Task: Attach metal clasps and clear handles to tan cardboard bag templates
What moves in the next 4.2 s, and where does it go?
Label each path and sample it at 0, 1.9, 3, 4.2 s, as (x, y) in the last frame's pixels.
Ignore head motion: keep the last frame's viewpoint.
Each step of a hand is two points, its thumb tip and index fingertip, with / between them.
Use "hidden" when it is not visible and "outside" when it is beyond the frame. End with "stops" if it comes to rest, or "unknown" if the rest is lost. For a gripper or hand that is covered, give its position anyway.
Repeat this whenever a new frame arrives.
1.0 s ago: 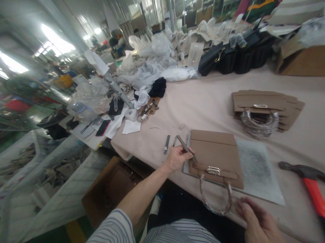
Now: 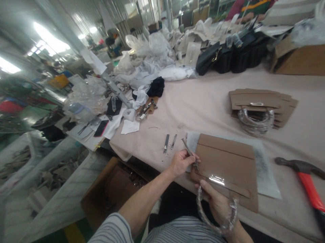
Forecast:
tan bag panel with clasp and wrapped handle: (225, 170) (232, 176) (226, 168) (217, 150)
two-pronged metal punch: (190, 152) (189, 168) (190, 158) (193, 144)
left hand: (198, 157)/(196, 157) (202, 179)/(199, 175) (200, 168)/(200, 165) (197, 152)/(199, 150)
right hand: (200, 180)/(198, 177) (214, 200)/(217, 184) (208, 183)/(208, 168) (207, 167)/(206, 162)

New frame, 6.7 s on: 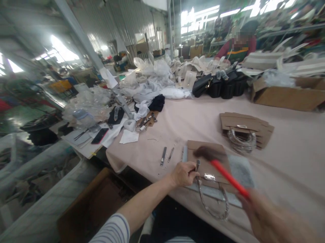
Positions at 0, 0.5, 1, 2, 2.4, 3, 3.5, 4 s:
tan bag panel with clasp and wrapped handle: (209, 165) (209, 165) (209, 165) (204, 170) (202, 173) (198, 176) (200, 177) (200, 178)
two-pronged metal punch: (197, 167) (196, 167) (194, 167) (194, 162) (204, 167) (198, 169) stops
red-handled claw hammer: hidden (256, 176) (280, 200) stops
left hand: (198, 173)/(198, 173) (197, 173)/(198, 171) (196, 173)/(198, 171) (201, 165)/(201, 165) (212, 173)/(211, 173) (207, 175)/(207, 176) (207, 171)/(205, 174) (209, 173)/(208, 176)

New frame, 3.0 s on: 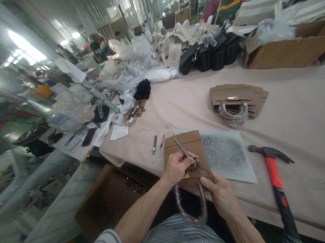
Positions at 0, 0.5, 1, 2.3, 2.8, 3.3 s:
tan bag panel with clasp and wrapped handle: (187, 159) (188, 160) (188, 161) (183, 156) (185, 154) (184, 146)
two-pronged metal punch: (186, 153) (185, 151) (186, 151) (183, 150) (187, 149) (191, 141)
left hand: (194, 157)/(196, 158) (192, 154)/(193, 156) (194, 156)/(196, 158) (192, 155)/(192, 157) (195, 156)/(196, 156) (197, 147)/(197, 147)
right hand: (201, 177)/(196, 169) (201, 177)/(197, 166) (202, 180)/(197, 167) (196, 173)/(194, 163) (197, 170)/(195, 160) (197, 161)/(195, 157)

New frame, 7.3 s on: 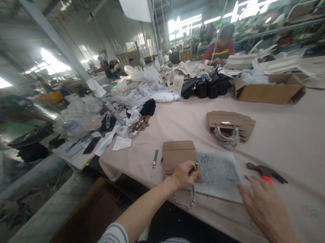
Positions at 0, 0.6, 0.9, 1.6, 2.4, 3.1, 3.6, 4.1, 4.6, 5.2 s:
tan bag panel with clasp and wrapped handle: (180, 161) (180, 162) (182, 162) (181, 163) (183, 164) (183, 164) (182, 164) (189, 163) stops
two-pronged metal punch: (196, 166) (157, 144) (146, 151) stops
left hand: (197, 173)/(197, 170) (162, 143)/(161, 149) (146, 156)/(146, 158) (177, 177)/(177, 177) (168, 178)/(172, 177) (175, 181)/(177, 182) (170, 187)/(177, 184) (180, 175)/(178, 166) (167, 167)/(169, 164) (165, 157)/(161, 158)
right hand: (238, 184)/(239, 180) (193, 182)/(197, 175) (200, 181)/(203, 185) (193, 176)/(195, 179) (202, 182)/(197, 186) (200, 182)/(196, 185) (198, 180)/(192, 178) (198, 186)/(197, 176) (198, 183)/(198, 176) (198, 183)/(198, 176)

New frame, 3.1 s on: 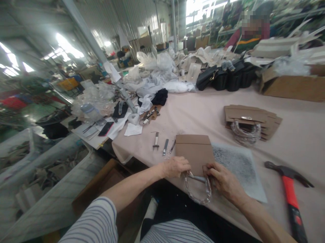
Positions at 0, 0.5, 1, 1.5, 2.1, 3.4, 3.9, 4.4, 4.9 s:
tan bag panel with clasp and wrapped handle: (195, 155) (195, 155) (202, 155) stops
flat metal chisel punch: (165, 147) (165, 147) (165, 147) (165, 147) (166, 148) (164, 150) (167, 149) (191, 151) (195, 156)
left hand: (186, 170)/(188, 172) (181, 175)/(187, 173) (192, 165)/(190, 156) (179, 156)/(181, 154) (176, 147)/(172, 148) (167, 152)/(166, 149) (171, 151)/(169, 149) (194, 154)/(192, 153) (197, 160)/(198, 160)
right hand: (213, 174)/(207, 177) (211, 172)/(204, 169) (210, 178)/(210, 169) (211, 175)/(211, 169) (210, 175)/(211, 169) (211, 174)/(212, 168) (211, 173)/(213, 166) (212, 164)/(211, 162) (212, 166)/(211, 162)

